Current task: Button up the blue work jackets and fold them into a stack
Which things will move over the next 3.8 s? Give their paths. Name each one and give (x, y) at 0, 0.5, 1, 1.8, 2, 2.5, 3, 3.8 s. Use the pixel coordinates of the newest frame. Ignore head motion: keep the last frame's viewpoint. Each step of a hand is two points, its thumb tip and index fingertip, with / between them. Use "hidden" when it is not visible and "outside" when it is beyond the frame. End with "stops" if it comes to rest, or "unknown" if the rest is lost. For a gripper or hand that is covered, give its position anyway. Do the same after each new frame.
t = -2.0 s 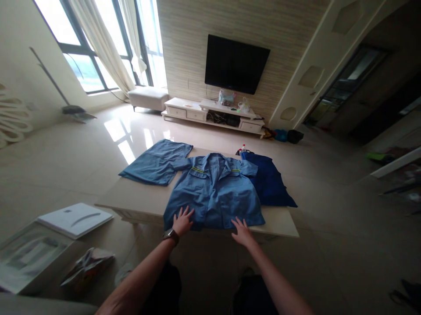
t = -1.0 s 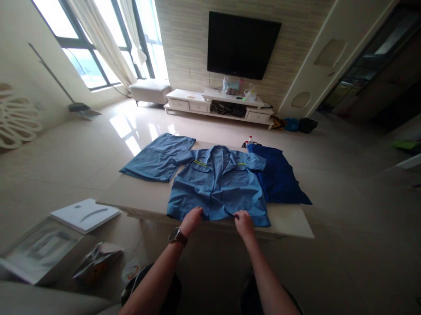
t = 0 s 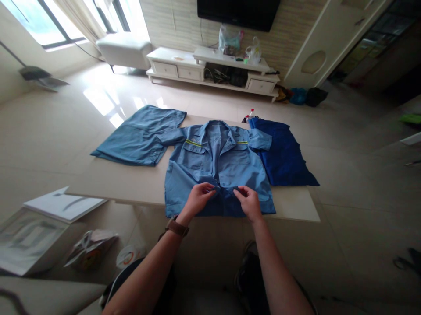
left hand: (216, 191)/(216, 190) (216, 198)/(223, 199) (219, 200)/(222, 199) (222, 203)/(219, 195) (222, 201)/(218, 193) (221, 200)/(215, 193) (221, 200)/(219, 187) (225, 198)/(222, 199)
right hand: (234, 189)/(235, 191) (232, 189)/(232, 190) (224, 197)/(223, 198) (226, 196)/(224, 198) (229, 196)/(227, 197) (226, 197)/(223, 199) (227, 200)/(225, 198) (226, 198)/(227, 200)

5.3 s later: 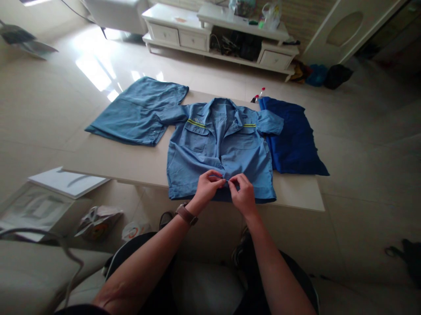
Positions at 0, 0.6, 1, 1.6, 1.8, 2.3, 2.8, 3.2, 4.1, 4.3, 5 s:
light blue work jacket with yellow stripes: (221, 149) (221, 149) (221, 149) (220, 155) stops
left hand: (228, 181)/(221, 178) (226, 187)/(223, 178) (225, 192)/(226, 184) (212, 190)/(212, 186) (211, 188)/(214, 182) (211, 188)/(217, 182) (210, 186)/(217, 182) (213, 186)/(217, 184) (218, 181)/(221, 180) (219, 181)/(222, 181) (221, 182)/(224, 184)
right hand: (231, 182)/(230, 185) (231, 182)/(231, 185) (229, 185)/(228, 185) (225, 195)/(221, 184) (223, 196)/(220, 189) (230, 189)/(225, 184) (223, 193)/(219, 184) (225, 185)/(223, 183) (227, 184)/(228, 180) (232, 184)/(232, 178) (229, 181)/(231, 178)

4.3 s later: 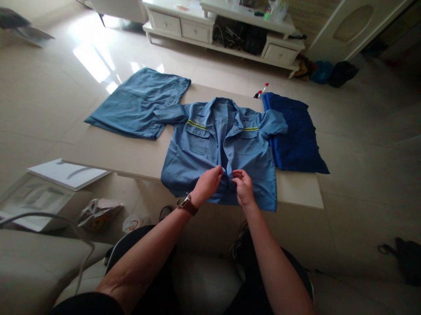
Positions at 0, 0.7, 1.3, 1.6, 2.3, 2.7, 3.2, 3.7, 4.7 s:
light blue work jacket with yellow stripes: (221, 152) (220, 151) (221, 152) (221, 151) (221, 151) (222, 151) (220, 155) (220, 162) (221, 163)
left hand: (220, 175)/(223, 176) (223, 177)/(225, 178) (228, 177)/(226, 178) (226, 178)/(224, 174) (226, 177)/(223, 172) (224, 181)/(225, 172) (216, 182)/(219, 180) (212, 180)/(215, 178) (218, 175)/(220, 175)
right hand: (233, 179)/(233, 174) (231, 176)/(232, 173) (228, 180)/(227, 176) (229, 177)/(228, 175) (229, 176)/(229, 178) (229, 175)/(229, 178) (228, 184)/(221, 175) (224, 188)/(218, 178) (229, 175)/(231, 175)

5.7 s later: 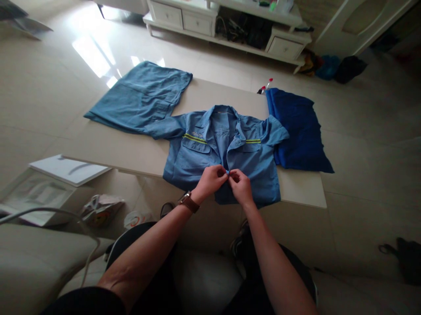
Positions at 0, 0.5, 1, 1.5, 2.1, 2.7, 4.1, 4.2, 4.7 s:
light blue work jacket with yellow stripes: (223, 161) (223, 162) (224, 163) (223, 163) (222, 164) (221, 166) (221, 170) stops
left hand: (225, 176)/(227, 176) (223, 177)/(226, 174) (223, 182)/(228, 174) (224, 182)/(227, 173) (215, 178)/(217, 178) (218, 176)/(219, 176) (226, 176)/(227, 174) (226, 176)/(226, 173) (226, 176)/(225, 170)
right hand: (228, 176)/(227, 176) (229, 176)/(229, 178) (233, 175)/(233, 175) (230, 176)/(230, 176) (226, 178)/(223, 175) (231, 174)/(238, 170) (229, 175)/(231, 173) stops

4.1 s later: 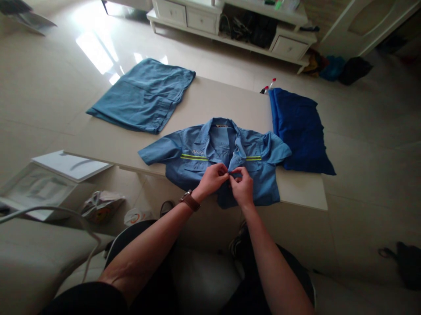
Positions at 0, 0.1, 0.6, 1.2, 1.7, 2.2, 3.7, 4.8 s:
light blue work jacket with yellow stripes: (222, 170) (222, 170) (222, 170) (223, 170) (222, 172) (223, 172) (223, 177) (224, 180)
left hand: (227, 176)/(228, 174) (227, 176)/(227, 173) (227, 176)/(226, 170) (226, 181)/(231, 172) (217, 166)/(211, 164) (219, 164)/(216, 164) (229, 174)/(230, 176) (227, 177)/(228, 169)
right hand: (230, 175)/(232, 173) (230, 175)/(232, 173) (231, 175)/(231, 175) (231, 174)/(238, 171) (239, 170)/(243, 168) (239, 170)/(245, 168) (232, 175)/(231, 174) (233, 171)/(236, 172)

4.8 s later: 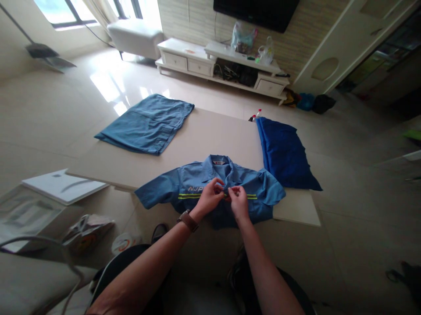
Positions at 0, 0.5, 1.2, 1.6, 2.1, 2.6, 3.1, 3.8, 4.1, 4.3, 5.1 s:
light blue work jacket with yellow stripes: (220, 197) (217, 200) (211, 197) (218, 201) (221, 229) (211, 250) (212, 155) (210, 174) (210, 173) (209, 172) (206, 172)
left hand: (223, 194)/(224, 187) (197, 189)/(193, 178) (177, 174)/(175, 168) (176, 177)/(174, 179) (149, 185)/(153, 186) (109, 161)/(104, 180) (191, 112)/(178, 94) (195, 203)/(194, 188) (193, 206)/(194, 189) (192, 208)/(193, 190) (190, 213)/(194, 192)
right hand: (229, 188)/(231, 189) (241, 205)/(239, 199) unknown

